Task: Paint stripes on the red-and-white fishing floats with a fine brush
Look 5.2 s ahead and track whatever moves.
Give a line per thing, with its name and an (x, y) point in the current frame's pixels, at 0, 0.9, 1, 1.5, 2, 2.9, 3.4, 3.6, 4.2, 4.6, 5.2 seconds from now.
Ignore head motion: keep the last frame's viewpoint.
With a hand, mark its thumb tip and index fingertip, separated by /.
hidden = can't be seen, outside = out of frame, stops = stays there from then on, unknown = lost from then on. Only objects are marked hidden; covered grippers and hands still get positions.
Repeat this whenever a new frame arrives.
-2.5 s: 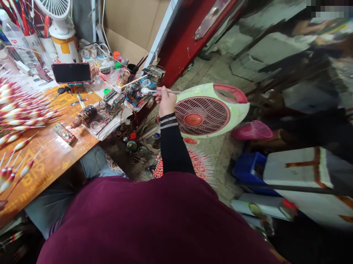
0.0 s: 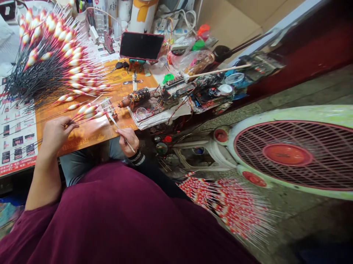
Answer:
bunch of red-and-white fishing floats: (87, 111) (88, 111) (88, 112) (88, 112) (88, 112) (90, 113) (92, 111) (92, 111) (65, 111) (69, 115) (79, 115)
left hand: (76, 125)/(74, 128) (79, 124)/(77, 127) (78, 124)/(77, 127) (78, 125)/(77, 127) (78, 125)/(78, 127) (79, 125)/(79, 127) (80, 123)/(80, 125) (82, 122)/(80, 124) (47, 116)/(50, 117) (55, 121)/(55, 121) (69, 127)/(68, 129)

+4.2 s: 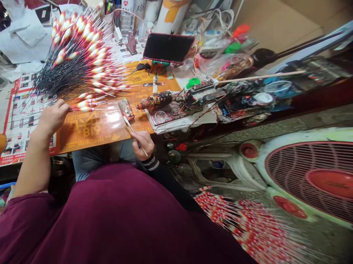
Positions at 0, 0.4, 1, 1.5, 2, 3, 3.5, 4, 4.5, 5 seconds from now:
bunch of red-and-white fishing floats: (84, 106) (86, 111) (96, 112) (106, 111) (108, 110) (108, 110) (109, 109) stops
left hand: (67, 110)/(69, 111) (73, 116)/(73, 115) (86, 122)/(85, 124) (93, 121)/(91, 124) (95, 121)/(93, 124) stops

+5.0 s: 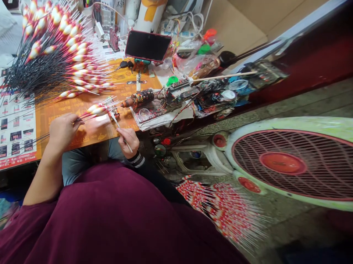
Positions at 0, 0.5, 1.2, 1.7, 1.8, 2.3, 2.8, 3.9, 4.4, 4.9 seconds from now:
fine paint brush: (121, 131) (121, 131) (119, 130) (119, 130) (119, 130) (121, 131) (123, 136) (127, 139) (127, 140) (124, 138)
bunch of red-and-white fishing floats: (96, 110) (92, 106) (92, 106) (92, 106) (92, 106) (91, 105) outside hidden hidden hidden
left hand: (81, 122)/(80, 125) (79, 118)/(79, 121) (79, 120)/(80, 121) (80, 119)/(81, 121) (80, 119)/(81, 121) (77, 119)/(77, 121) outside unknown
right hand: (121, 137)/(115, 130) (121, 136)/(115, 129) (118, 137)/(113, 128) (119, 136)/(113, 128) (118, 136)/(113, 128) (121, 136)/(115, 130) (122, 138)/(117, 134) (125, 140)/(122, 137) (124, 141)/(121, 138) (123, 139)/(117, 136)

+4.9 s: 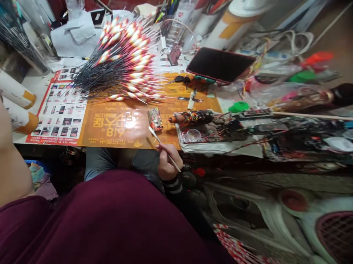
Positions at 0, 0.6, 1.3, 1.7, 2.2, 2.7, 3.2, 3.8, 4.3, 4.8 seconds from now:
fine paint brush: (164, 149) (156, 146) (143, 135) (143, 138) (144, 140) (144, 139) (145, 140) (150, 144) (171, 142) (207, 153)
red-and-white fishing float: hidden (112, 98) (113, 124) (115, 125) (112, 103) (112, 103) (112, 103) (108, 100) hidden hidden
red-and-white fishing float: hidden (118, 100) (121, 128) (122, 130) (122, 132) (124, 133) (122, 133) (99, 102) (125, 100) hidden
left hand: (9, 88)/(7, 99) (100, 101)/(97, 104) (98, 124)/(99, 126) (101, 125)/(100, 128) (115, 129)/(117, 126) (115, 140)/(116, 147) (114, 152)/(124, 154) (93, 108)/(93, 108) (117, 105)/(115, 105) (117, 77)/(115, 74)
right hand: (162, 150)/(157, 144) (154, 148)/(148, 143) (137, 134)/(135, 127) (140, 136)/(135, 132) (141, 136)/(135, 134) (140, 136)/(135, 134) (141, 137)/(136, 135) (144, 142)/(145, 137) (162, 148)/(164, 143) (190, 157)/(200, 152)

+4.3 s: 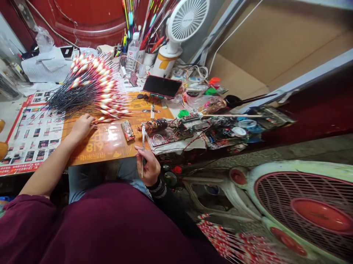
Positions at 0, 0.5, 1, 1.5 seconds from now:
fine paint brush: (143, 150) (170, 155) (191, 160) (192, 162)
left hand: (95, 123)/(93, 123) (92, 100)/(90, 98) (90, 88)/(90, 90) (88, 95)/(88, 93)
right hand: (137, 157)/(137, 152) (160, 160)/(164, 155) (179, 163)/(185, 158) (181, 163)/(185, 158)

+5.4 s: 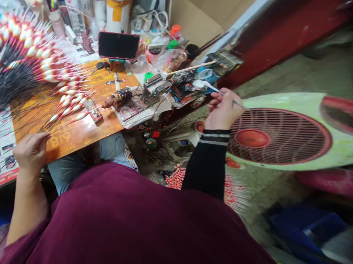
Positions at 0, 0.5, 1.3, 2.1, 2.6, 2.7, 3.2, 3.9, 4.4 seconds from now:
fine paint brush: (222, 93) (204, 111) (106, 135) (105, 135) (105, 135) (105, 135) (105, 135) (104, 135) (107, 137)
red-and-white fishing float: (81, 116) (80, 120) (85, 118) (84, 118) (84, 119) (84, 118) (85, 118) (85, 118) (69, 114)
left hand: (49, 136)/(51, 135) (47, 137)/(50, 138) (67, 129)/(68, 131) (67, 129)/(68, 132) (68, 129)/(68, 132) (68, 129)/(68, 131) (70, 127)/(70, 130) (71, 127)/(71, 129) (52, 128)/(52, 128)
right hand: (230, 92)/(219, 90) (211, 116)/(203, 108) (105, 140)/(99, 134) (104, 141)/(97, 133) (103, 140)/(97, 133) (104, 140)/(97, 133) (104, 141)/(98, 134) (104, 141)/(97, 132) (106, 141)/(100, 135)

